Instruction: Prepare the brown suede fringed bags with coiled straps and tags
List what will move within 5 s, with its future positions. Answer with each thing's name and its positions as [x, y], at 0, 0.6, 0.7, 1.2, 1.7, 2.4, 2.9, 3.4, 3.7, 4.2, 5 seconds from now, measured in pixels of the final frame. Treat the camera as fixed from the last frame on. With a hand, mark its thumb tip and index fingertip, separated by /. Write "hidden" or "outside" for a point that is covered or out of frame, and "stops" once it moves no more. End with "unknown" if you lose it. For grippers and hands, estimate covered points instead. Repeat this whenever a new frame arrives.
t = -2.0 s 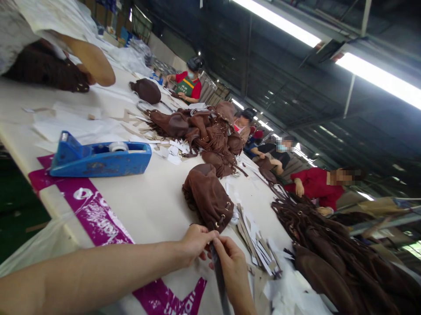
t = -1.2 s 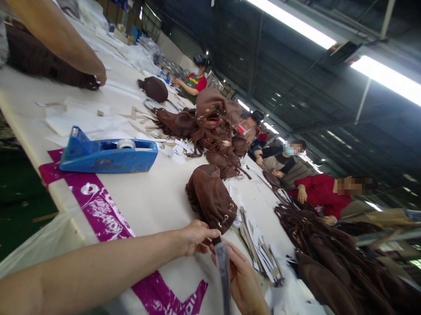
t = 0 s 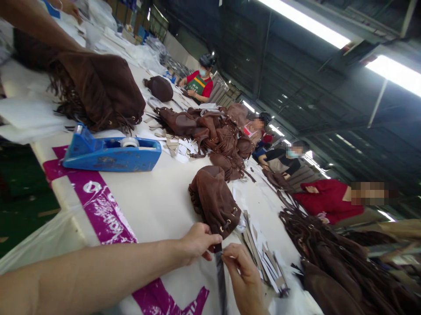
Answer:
brown suede fringed bag: [214, 200] [214, 200] [215, 200] [216, 199] [218, 199] [222, 196] stops
bag strap in translucent sleeve: [221, 280] [219, 279] [219, 282] [220, 282] [231, 276] [227, 266] [224, 260] [223, 255] [226, 266] [222, 275] [224, 282]
left hand: [223, 239]/[217, 241] [222, 241]/[216, 238] [223, 240]/[215, 238] [224, 240]/[216, 238] [221, 247]/[222, 241] [221, 236]/[219, 237] [218, 228]/[216, 230] [218, 214]/[225, 205] [225, 228]/[232, 222] [224, 214]/[222, 215] [210, 211]/[211, 214]
right hand: [224, 256]/[224, 264] [223, 254]/[218, 255] [223, 253]/[218, 260] [223, 243]/[220, 248] unknown

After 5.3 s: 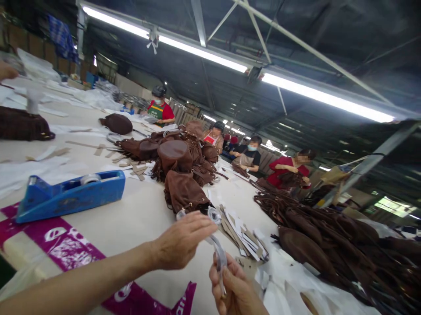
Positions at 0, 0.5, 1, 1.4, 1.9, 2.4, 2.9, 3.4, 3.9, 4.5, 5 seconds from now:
bag strap in translucent sleeve: [219, 251] [204, 220] [191, 222] [187, 229] [185, 225] [192, 234] [194, 237] [205, 253] [209, 244] [209, 233] [208, 237]
tan and white cardboard strip: hidden hidden hidden hidden hidden [222, 210] [219, 209] [218, 248] [225, 238] [230, 255] [217, 267]
left hand: [196, 239]/[215, 228] [202, 226]/[198, 239] [192, 221]/[197, 233] [190, 222]/[192, 235] [192, 215]/[189, 226] [192, 230]/[190, 235] [190, 235]/[190, 237] [199, 250]/[201, 250] [207, 248]/[207, 250] [210, 234]/[207, 238] [211, 236]/[207, 242]
right hand: [221, 269]/[214, 265] [212, 220]/[212, 215] [194, 227]/[187, 217] [193, 232]/[184, 218] [195, 244]/[187, 232] [220, 212]/[222, 215] [219, 208]/[221, 211] [207, 236]/[208, 245] [213, 246]/[210, 231] [225, 240]/[221, 260] [214, 249]/[211, 269]

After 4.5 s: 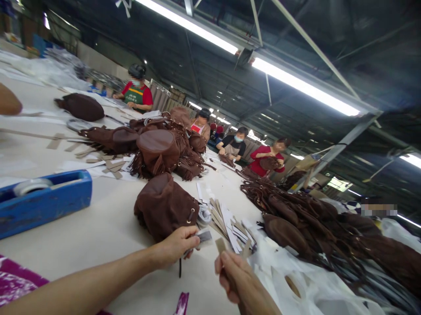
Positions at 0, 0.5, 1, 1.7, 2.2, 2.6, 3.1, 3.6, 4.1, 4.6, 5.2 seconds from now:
bag strap in translucent sleeve: [201, 239] [201, 244] [197, 237] [195, 239] [197, 243] [199, 244] [200, 249] [195, 248] [202, 252] [194, 255] [192, 252]
tan and white cardboard strip: [225, 261] [212, 278] [213, 274] [210, 268] [207, 262] [205, 250] [201, 241] [200, 243] [200, 249] [194, 253] [193, 250]
left hand: [202, 241]/[199, 244] [204, 244]/[199, 249] [203, 233]/[198, 246] [203, 236]/[195, 244] [205, 242]/[199, 249] [204, 244]/[201, 248] [201, 252]/[197, 251] [199, 258]/[193, 260] [198, 260]/[195, 261] [196, 257]/[193, 256] [192, 265]/[191, 258]
right hand: [220, 246]/[215, 266] [208, 258]/[204, 279] [206, 252]/[203, 275] [200, 243]/[199, 258] [201, 246]/[201, 256] [207, 258]/[212, 260] [208, 255]/[204, 257] [198, 247]/[205, 238] [202, 240]/[202, 248] [201, 255]/[191, 257] [199, 265]/[190, 258]

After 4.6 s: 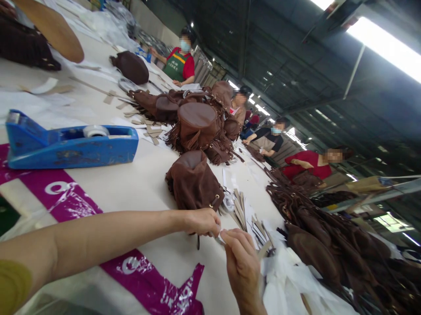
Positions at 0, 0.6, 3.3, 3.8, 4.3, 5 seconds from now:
bag strap in translucent sleeve: [220, 236] [219, 234] hidden hidden [223, 239] [229, 245]
tan and white cardboard strip: [220, 234] [220, 232] hidden hidden [232, 237] [234, 244]
right hand: [227, 240]/[218, 237] [224, 248]/[217, 238] outside outside [254, 272]/[248, 286] [236, 251]/[231, 265]

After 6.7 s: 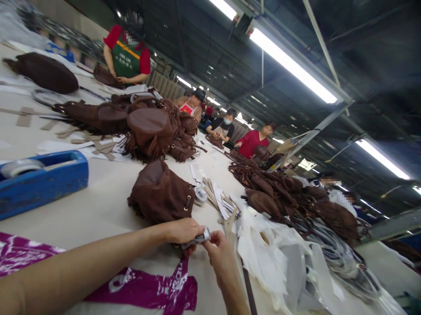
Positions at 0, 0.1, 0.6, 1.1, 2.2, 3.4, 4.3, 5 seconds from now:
brown suede fringed bag: [161, 193] [161, 193] [161, 193] [161, 193] [161, 193] [161, 193] [159, 204] [195, 180]
bag strap in translucent sleeve: [199, 237] [198, 235] [192, 239] [192, 245] [191, 245] [155, 312] hidden [153, 218]
tan and white cardboard strip: [205, 234] [206, 232] [198, 234] [200, 241] [199, 242] hidden hidden hidden
left hand: [209, 228]/[197, 247] [212, 227]/[199, 245] [205, 225]/[198, 240] [201, 238]/[196, 233] [200, 235]/[200, 233] [169, 259]/[175, 260] [139, 197]/[142, 166] [152, 158]/[151, 165]
right hand: [201, 235]/[208, 240] [204, 235]/[210, 231] [205, 238]/[200, 233] [206, 246]/[201, 238] [206, 244]/[199, 238] [203, 256]/[198, 253] [194, 193]/[186, 179] [158, 174]/[157, 162]

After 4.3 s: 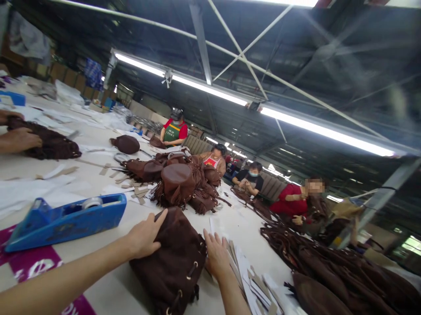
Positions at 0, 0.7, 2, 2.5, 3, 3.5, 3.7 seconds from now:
brown suede fringed bag: [171, 260] [209, 234] [188, 243] [187, 242] [192, 255] [188, 256] [184, 248]
bag strap in translucent sleeve: hidden [161, 269] [141, 221] stops
left hand: [155, 243]/[164, 211] [174, 205]/[172, 212] [181, 253]/[181, 276] [182, 281]/[181, 269] [178, 293]/[178, 280] [180, 280]/[173, 284] [184, 289]/[176, 293]
right hand: [210, 255]/[203, 234] [174, 218]/[176, 208] [176, 289]/[176, 285] [192, 270]/[185, 249] [218, 251]/[218, 249] [217, 253]/[214, 252] [183, 275]/[178, 280]

